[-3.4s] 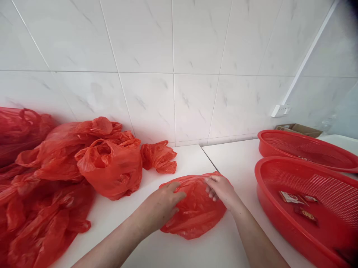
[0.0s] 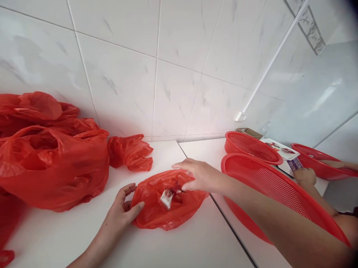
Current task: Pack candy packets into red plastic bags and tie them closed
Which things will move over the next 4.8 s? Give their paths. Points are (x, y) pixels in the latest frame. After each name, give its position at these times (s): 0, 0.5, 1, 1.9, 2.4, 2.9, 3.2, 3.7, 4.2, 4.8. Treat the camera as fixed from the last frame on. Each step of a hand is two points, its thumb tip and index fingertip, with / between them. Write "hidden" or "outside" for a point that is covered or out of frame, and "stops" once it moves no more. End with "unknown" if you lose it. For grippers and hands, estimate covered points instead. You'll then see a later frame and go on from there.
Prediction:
red plastic bag: (168, 199) (169, 200) (168, 200) (167, 203) (142, 190) (112, 253) (130, 248) (154, 228) (162, 220) (168, 215)
bunch of red and white candy packets: (170, 196) (167, 202) (167, 202) (167, 202) hidden hidden hidden hidden hidden hidden
dark red candy packet: (250, 193) (241, 185) (233, 178) (163, 187) hidden hidden hidden hidden hidden hidden
left hand: (143, 197)/(136, 185) (146, 198)/(137, 185) (144, 199)/(136, 185) (143, 212)/(134, 185) (81, 175)/(74, 155) (126, 165)/(118, 145) (146, 184)/(159, 179) (152, 183)/(155, 184) (154, 174)/(150, 181) (155, 198)/(152, 207)

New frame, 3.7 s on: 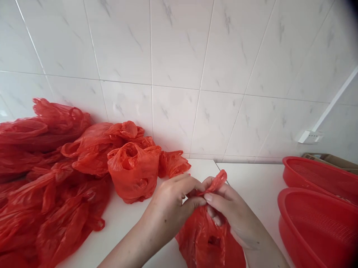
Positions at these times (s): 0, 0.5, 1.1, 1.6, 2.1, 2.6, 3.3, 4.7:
red plastic bag: (208, 237) (212, 234) (215, 233) (219, 239) (179, 242) outside (33, 195) (33, 195)
red plastic bag: (175, 165) (175, 165) (175, 165) (175, 165) (175, 165) (175, 165) (177, 170) (197, 185)
left hand: (200, 198)/(202, 199) (200, 190)/(197, 195) (202, 213)/(200, 220) (228, 262)/(230, 237) (171, 245)/(189, 234) outside (183, 194)/(178, 176) (178, 181)/(177, 184)
right hand: (203, 192)/(202, 195) (212, 205)/(201, 189) (213, 181)/(206, 179) (207, 190)/(204, 190) unknown

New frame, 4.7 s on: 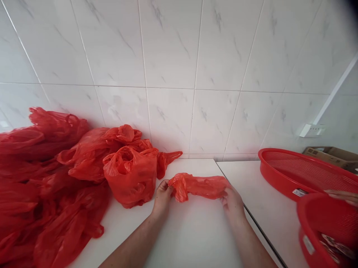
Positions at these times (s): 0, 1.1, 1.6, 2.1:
red plastic bag: (197, 186) (199, 190) (192, 209) (195, 202)
left hand: (177, 183)/(175, 186) (216, 220)/(224, 219) (163, 205)/(173, 195) (184, 230)/(191, 243)
right hand: (220, 188)/(219, 182) (198, 201)/(199, 183) (216, 219)/(207, 205) (211, 212)/(203, 204)

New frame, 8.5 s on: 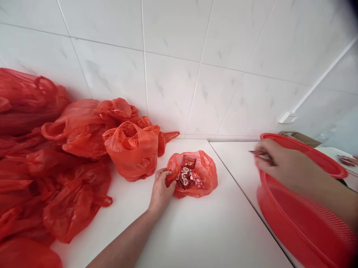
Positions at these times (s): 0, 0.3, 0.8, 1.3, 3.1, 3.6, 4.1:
red plastic bag: (192, 174) (190, 176) (193, 172) (212, 167) (200, 173) (143, 184) (51, 202)
dark red candy packet: (262, 155) (188, 164) hidden hidden hidden hidden hidden
left hand: (173, 182)/(172, 175) (171, 181)/(171, 182) (176, 156)/(172, 160) (199, 120)/(194, 109) (210, 211)/(207, 212) unknown
right hand: (259, 163)/(262, 161) (192, 167)/(192, 164) (213, 150)/(217, 158) (255, 122)/(246, 131) unknown

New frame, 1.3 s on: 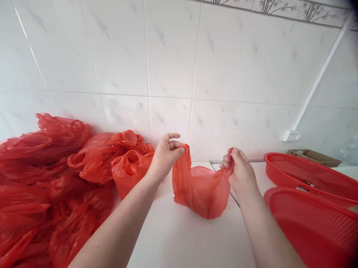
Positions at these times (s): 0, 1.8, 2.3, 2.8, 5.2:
red plastic bag: (202, 190) (202, 197) (143, 208) (68, 223) (56, 220)
red plastic bag: (165, 164) (165, 164) (165, 164) (165, 164) (198, 187)
left hand: (185, 148)/(181, 139) (204, 240)/(201, 241) unknown

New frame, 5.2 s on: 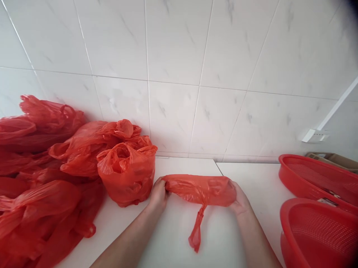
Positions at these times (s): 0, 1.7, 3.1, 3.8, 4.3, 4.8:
red plastic bag: (200, 191) (190, 201) (197, 208) (193, 214) (193, 201) (193, 202)
left hand: (171, 180)/(169, 177) (186, 209)/(194, 205) (187, 206)/(193, 204) (161, 208)/(160, 206) (161, 211)/(160, 214) (164, 206)/(162, 215)
right hand: (224, 179)/(221, 181) (210, 200)/(200, 195) (225, 176)/(223, 179) (237, 203)/(239, 199) (220, 223)/(226, 211) (224, 218)/(230, 209)

